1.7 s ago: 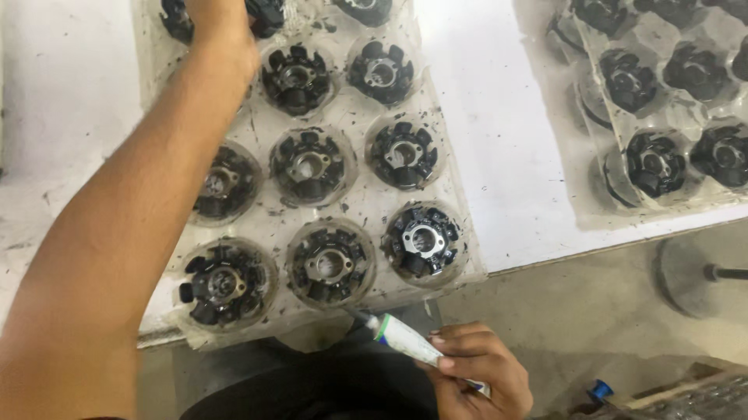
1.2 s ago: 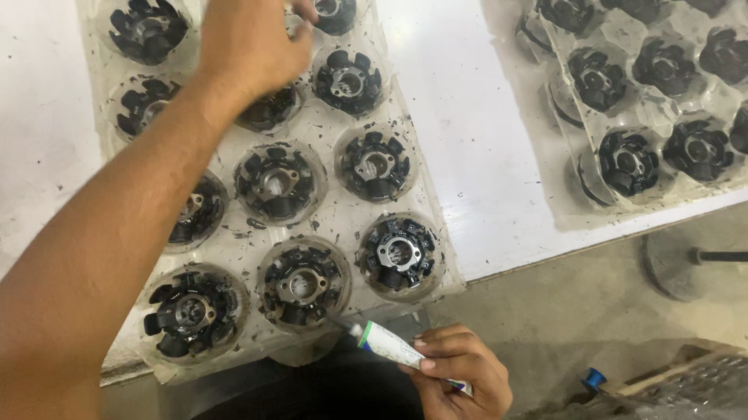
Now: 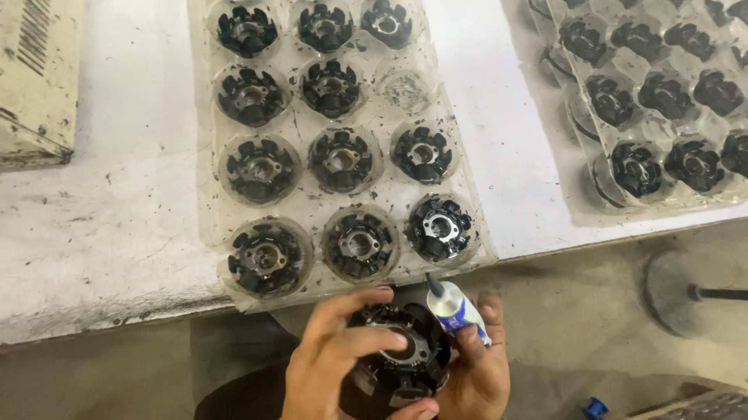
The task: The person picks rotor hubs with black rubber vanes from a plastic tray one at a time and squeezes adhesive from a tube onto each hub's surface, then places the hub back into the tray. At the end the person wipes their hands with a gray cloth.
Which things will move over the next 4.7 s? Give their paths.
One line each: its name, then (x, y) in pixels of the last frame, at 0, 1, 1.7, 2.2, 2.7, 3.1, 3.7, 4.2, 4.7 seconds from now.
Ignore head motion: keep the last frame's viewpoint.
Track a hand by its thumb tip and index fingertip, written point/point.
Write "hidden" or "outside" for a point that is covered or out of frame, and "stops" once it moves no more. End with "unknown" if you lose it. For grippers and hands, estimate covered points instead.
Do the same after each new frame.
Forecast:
adhesive tube: (456, 310) (409, 374) (419, 374) (426, 375) (437, 365) (430, 365) (483, 338) (539, 205) (525, 210)
black rotor hub: (397, 352) (242, 372) (263, 347) (252, 352) (290, 331) (297, 324) (319, 236) (413, 86) (402, 84)
black rotor hub: (387, 23) (387, 23) (387, 23) (387, 23) (387, 23) (387, 23) (387, 23) (387, 23) (401, 28)
left hand: (437, 395)/(392, 335) (264, 378)/(288, 324) (278, 348)/(304, 307) (221, 340)/(270, 295) (255, 317)/(297, 277) (260, 306)/(302, 276) (281, 208)/(330, 194) (397, 58)/(398, 56) (414, 34)/(380, 8)
right hand: (468, 325)/(478, 309) (418, 391)/(446, 396) (433, 386)/(457, 397) (439, 387)/(468, 393) (445, 375)/(482, 387) (436, 378)/(469, 389) (490, 337)/(529, 352) (539, 214)/(558, 223) (530, 219)/(551, 226)

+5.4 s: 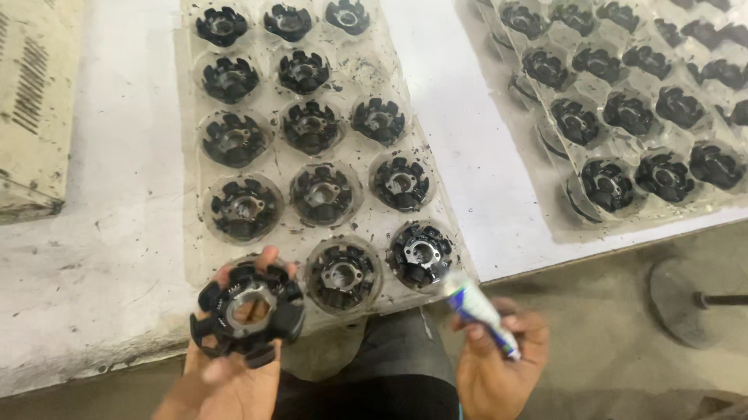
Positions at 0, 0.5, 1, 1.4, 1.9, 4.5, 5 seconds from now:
adhesive tube: (479, 313) (393, 407) (399, 399) (394, 400) (398, 403) (495, 270) (491, 269)
black rotor hub: (249, 310) (244, 386) (236, 407) (249, 384) (247, 378) (362, 71) (362, 71)
left hand: (240, 348)/(235, 261) (225, 415)/(257, 342) (246, 416)/(261, 352) (260, 388)/(275, 335) (249, 389)/(269, 338) unknown
right hand: (478, 335)/(508, 327) outside outside outside outside (499, 278)/(516, 293) (494, 278)/(510, 294)

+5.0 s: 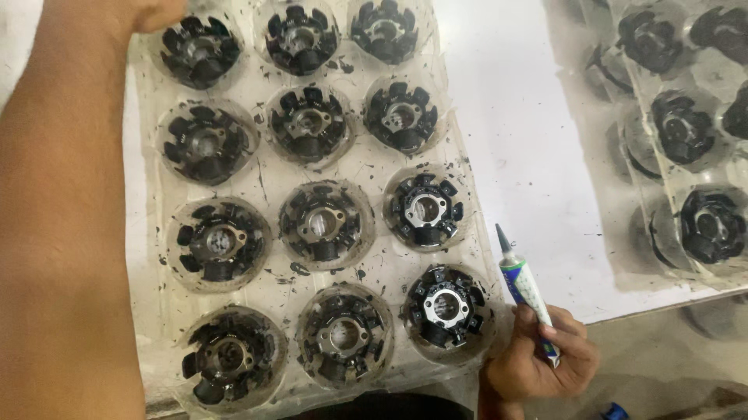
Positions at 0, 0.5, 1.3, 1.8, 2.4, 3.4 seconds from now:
adhesive tube: (527, 295) (519, 277) (455, 412) outside outside outside
right hand: (529, 307)/(547, 330) (520, 290)/(540, 312) outside outside outside outside

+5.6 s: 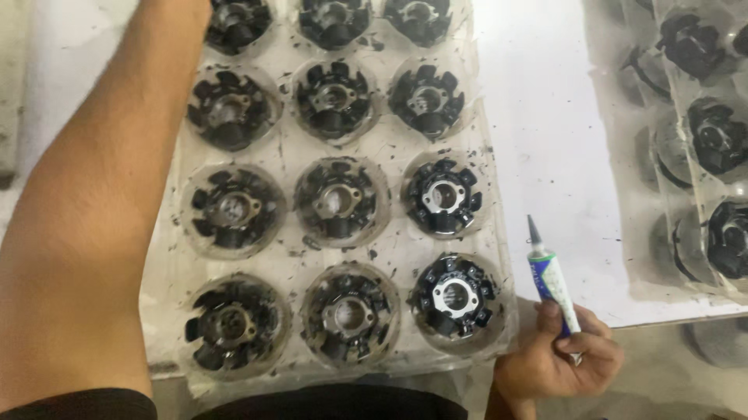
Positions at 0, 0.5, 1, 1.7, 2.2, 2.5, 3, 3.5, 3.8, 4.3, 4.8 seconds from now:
adhesive tube: (552, 289) (554, 308) (545, 280) (541, 276) (400, 366) outside outside outside outside outside outside
black rotor hub: hidden hidden outside (244, 245) (239, 370) outside outside outside outside outside outside
right hand: (557, 301)/(565, 341) (556, 329)/(567, 365) (547, 301)/(556, 335) (540, 289)/(552, 316) (450, 381)/(440, 359) outside outside outside outside outside outside

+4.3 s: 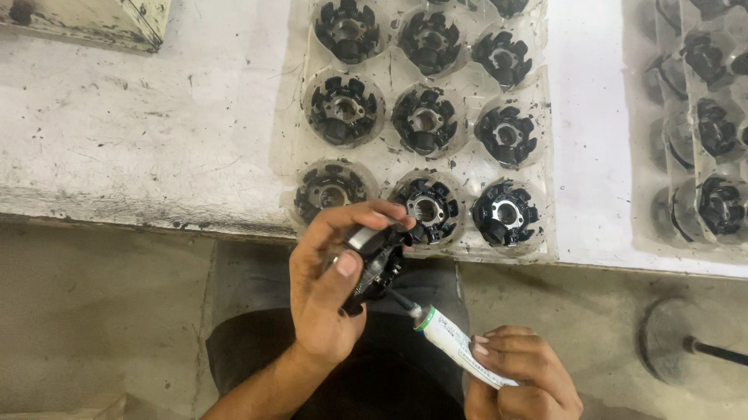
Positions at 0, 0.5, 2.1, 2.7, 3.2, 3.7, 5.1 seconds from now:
adhesive tube: (452, 341) (461, 337) (561, 247) (543, 260) (543, 235) (564, 255) (469, 348)
black rotor hub: (372, 266) (372, 262) hidden hidden outside stops
black rotor hub: hidden hidden hidden hidden outside (549, 225) (389, 290)
left hand: (349, 254)/(378, 227) (324, 245)/(369, 211) unknown
right hand: (468, 347)/(504, 389) (474, 346)/(508, 390) (563, 260)/(574, 289) (544, 273)/(556, 299) (541, 252)/(549, 277) (564, 277)/(571, 303) (478, 358)/(518, 391)

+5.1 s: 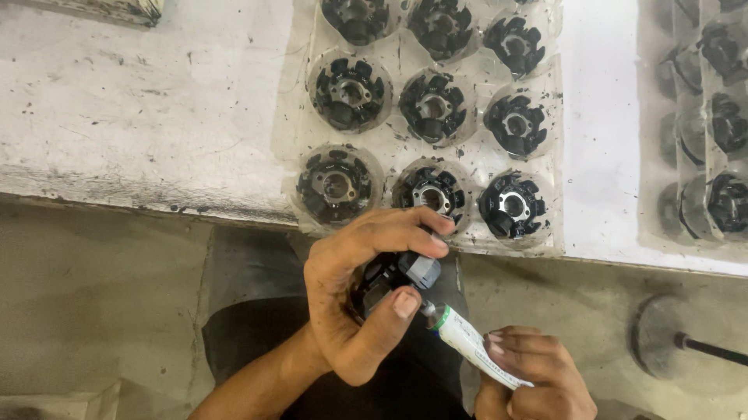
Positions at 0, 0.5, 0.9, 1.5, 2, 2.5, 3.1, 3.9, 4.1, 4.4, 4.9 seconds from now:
adhesive tube: (467, 341) (468, 337) (470, 337) (480, 327) (479, 324) (476, 316) (544, 258) (643, 151) (594, 114) (528, 83) outside
black rotor hub: (395, 280) (398, 258) (396, 246) (396, 244) (394, 241) (390, 234) outside outside outside outside hidden
left hand: (410, 292)/(428, 251) (401, 265)/(420, 235) (385, 252)/(409, 224) (344, 219)/(393, 198) (346, 213)/(397, 199) (341, 199)/(393, 190) outside (452, 55)/(455, 31) (356, 191)/(351, 172) (325, 298)/(320, 303) (355, 289)/(378, 291)
right hand: (477, 351)/(517, 385) (474, 349)/(521, 389) (478, 350)/(522, 388) (488, 332)/(521, 377) (487, 331)/(519, 371) (491, 328)/(533, 372) (555, 268)/(577, 306) (682, 172)/(715, 190) (617, 133)/(621, 134) (530, 84)/(517, 68) outside

